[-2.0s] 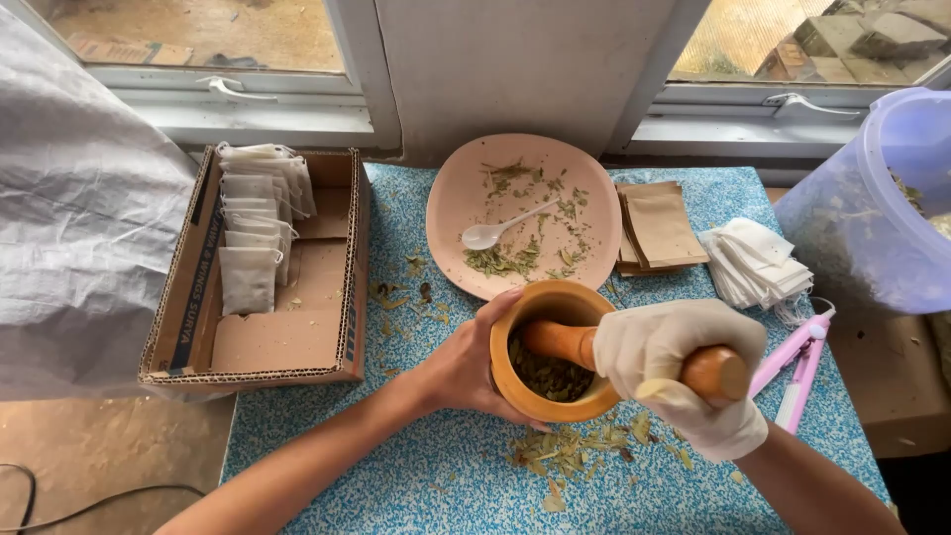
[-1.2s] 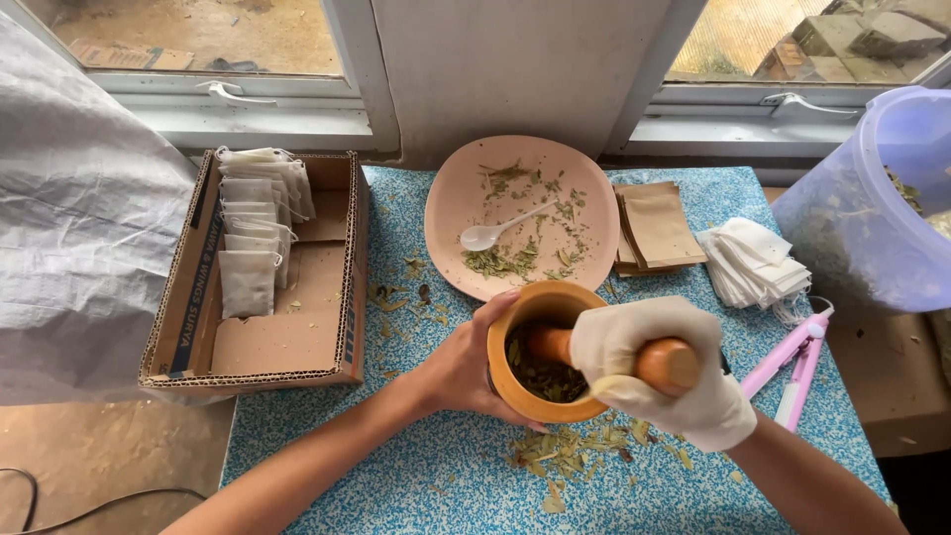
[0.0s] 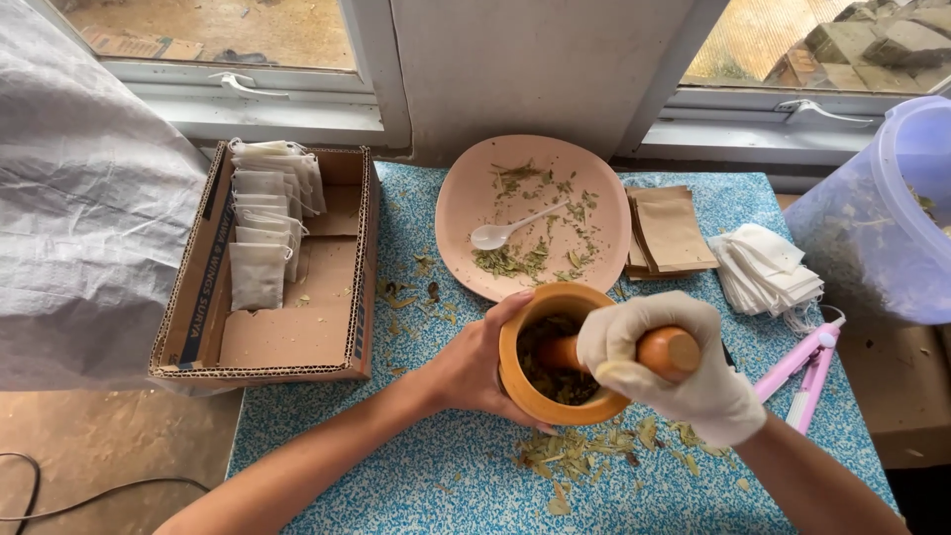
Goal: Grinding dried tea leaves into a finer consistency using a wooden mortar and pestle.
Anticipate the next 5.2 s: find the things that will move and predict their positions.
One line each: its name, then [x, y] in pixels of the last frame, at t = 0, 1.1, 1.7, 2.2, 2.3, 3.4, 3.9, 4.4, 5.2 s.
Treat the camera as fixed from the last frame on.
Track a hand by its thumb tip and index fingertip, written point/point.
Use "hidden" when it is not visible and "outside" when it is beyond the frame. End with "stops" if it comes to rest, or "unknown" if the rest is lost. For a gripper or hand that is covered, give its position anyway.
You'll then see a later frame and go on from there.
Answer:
wooden pestle: [615, 352] [614, 380] [634, 343] [619, 366] [625, 372] [608, 370] [621, 350] [610, 373] [641, 338]
right hand: [590, 369]/[631, 379] [579, 424]/[606, 429] [681, 300]/[678, 322] [589, 392]/[606, 401] [604, 423]/[620, 417] [569, 423]/[606, 414] [592, 349]/[623, 369] [600, 447]/[603, 410] [630, 361]/[639, 368]

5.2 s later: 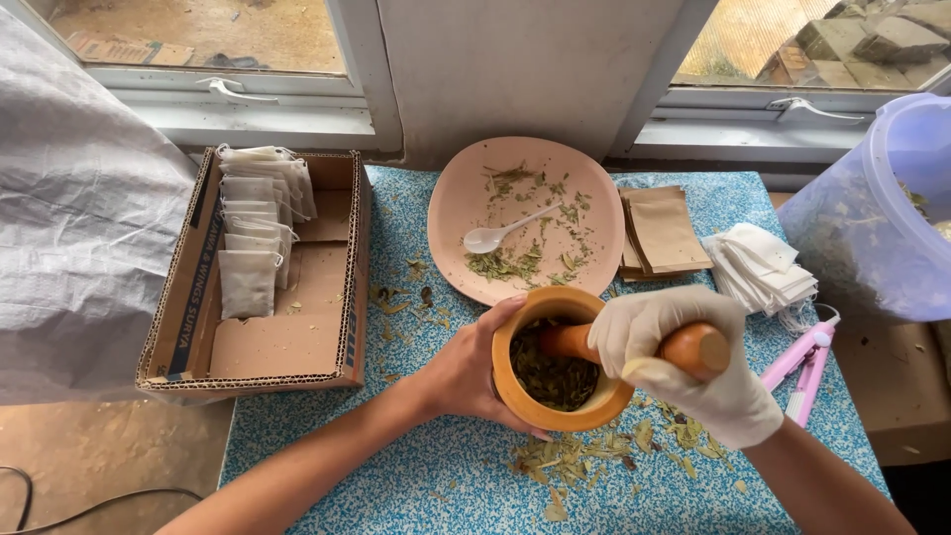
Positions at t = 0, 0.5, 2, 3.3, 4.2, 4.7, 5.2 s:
wooden pestle: [632, 346] [616, 369] [615, 354] [623, 346] [627, 351] [613, 385] [630, 375]
left hand: [538, 435]/[522, 298] [536, 438]/[522, 301] [538, 438]/[524, 299] [538, 435]/[527, 297] [542, 439]/[549, 295] [538, 432]/[522, 300] [538, 436]/[525, 300]
right hand: [620, 371]/[630, 377] [583, 398]/[617, 402] [629, 391]/[630, 393] [657, 319]/[649, 337] [640, 325]/[653, 344] [592, 466]/[614, 435] [620, 453]/[638, 430]

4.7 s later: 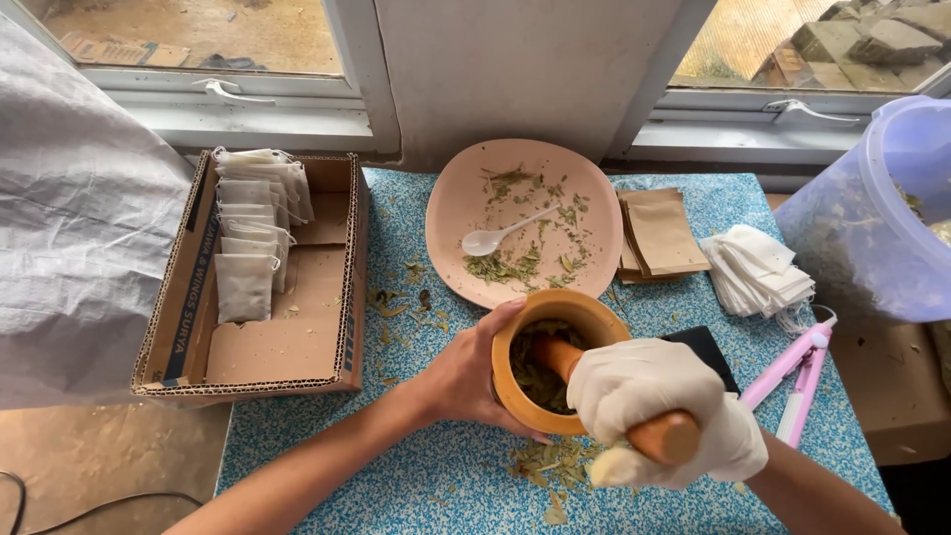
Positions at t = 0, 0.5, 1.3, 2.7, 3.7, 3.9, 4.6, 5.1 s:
wooden pestle: [609, 392] [626, 383] [611, 376] [608, 387] [610, 366] [634, 361] [603, 362] [612, 358]
right hand: [589, 475]/[611, 443] [617, 462]/[635, 437] [591, 420]/[615, 417] [594, 466]/[606, 438] [596, 387]/[607, 388] [675, 341]/[663, 361] [581, 376]/[603, 388] [589, 357]/[609, 371]

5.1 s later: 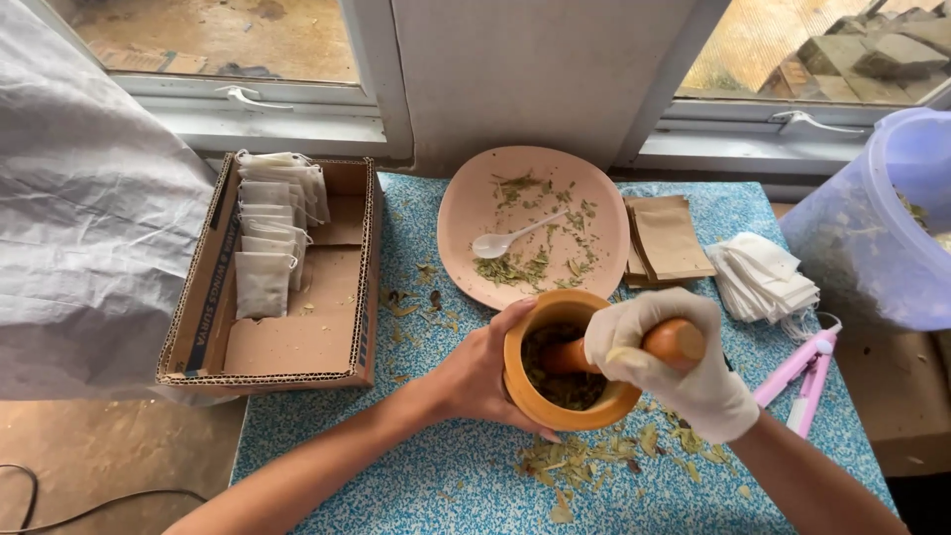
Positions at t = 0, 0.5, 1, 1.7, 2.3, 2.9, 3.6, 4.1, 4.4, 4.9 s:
wooden pestle: [621, 352] [612, 356] [621, 367] [629, 348] [626, 348] [661, 372] [618, 373] [619, 363] [628, 365] [614, 374]
right hand: [599, 352]/[619, 365] [586, 367]/[612, 372] [592, 392]/[618, 401] [662, 327]/[654, 341] [622, 365]/[626, 362] [660, 412]/[659, 409] [609, 403]/[619, 401] [633, 395]/[620, 383] [679, 399]/[650, 389] [633, 441]/[619, 409]

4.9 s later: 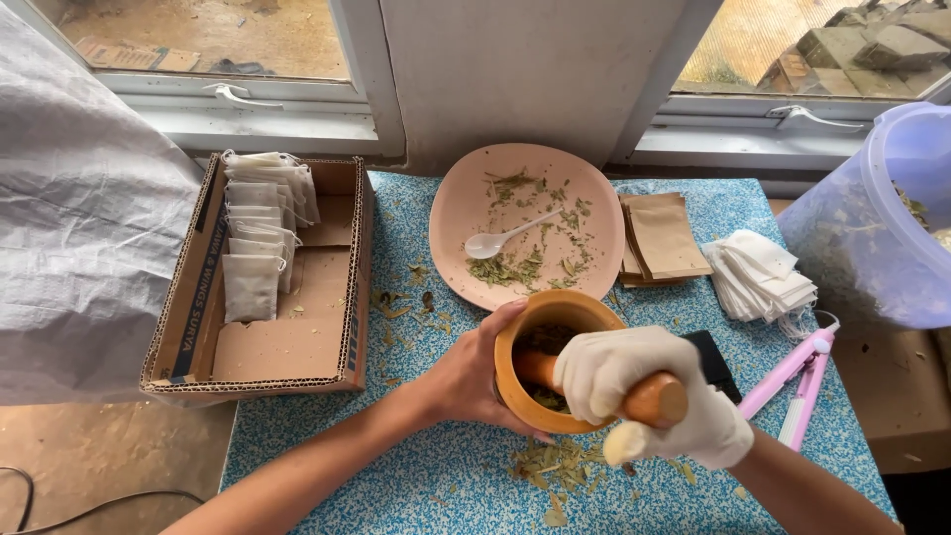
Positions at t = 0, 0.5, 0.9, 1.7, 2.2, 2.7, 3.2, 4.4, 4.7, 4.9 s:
wooden pestle: [600, 383] [607, 373] [615, 377] [613, 354] [620, 382] [618, 384] [618, 378] [619, 353] [612, 374] [611, 352]
right hand: [619, 455]/[607, 419] [604, 443]/[607, 411] [656, 416]/[633, 397] [631, 334]/[637, 341] [623, 411]/[626, 403] [591, 450]/[605, 421] [631, 399]/[623, 391] [675, 366]/[651, 357] [634, 402]/[621, 386] [616, 380]/[611, 365]

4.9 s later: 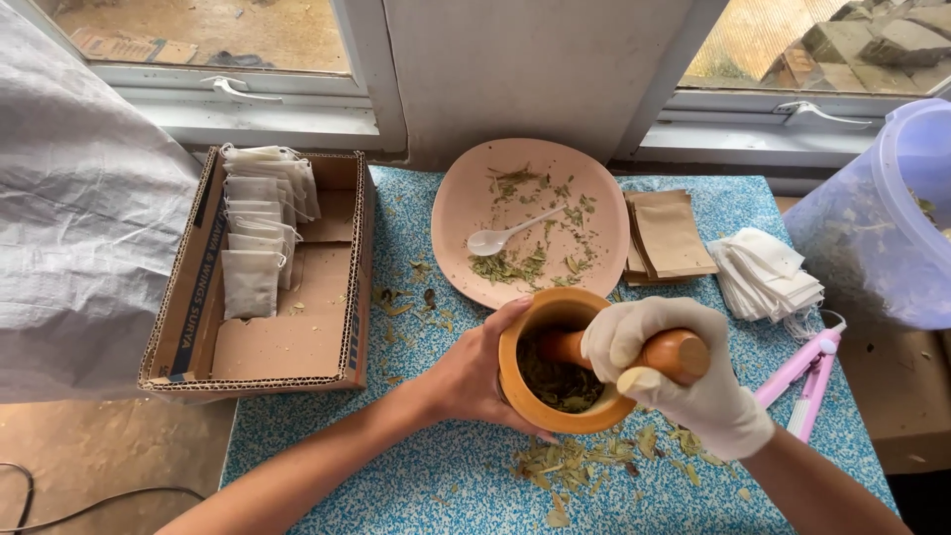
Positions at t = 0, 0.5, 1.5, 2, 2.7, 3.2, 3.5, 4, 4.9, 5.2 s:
wooden pestle: [621, 352] [625, 372] [624, 383] [622, 347] [621, 356] [625, 364] [622, 366] [659, 377] [630, 360] [629, 371]
right hand: [628, 381]/[620, 365] [638, 395]/[626, 383] [646, 422]/[630, 403] [627, 379]/[629, 364] [624, 392]/[617, 368] [656, 384]/[634, 369] [652, 380]/[631, 366] [681, 441]/[663, 401] [633, 391]/[631, 376] [635, 393]/[630, 377]

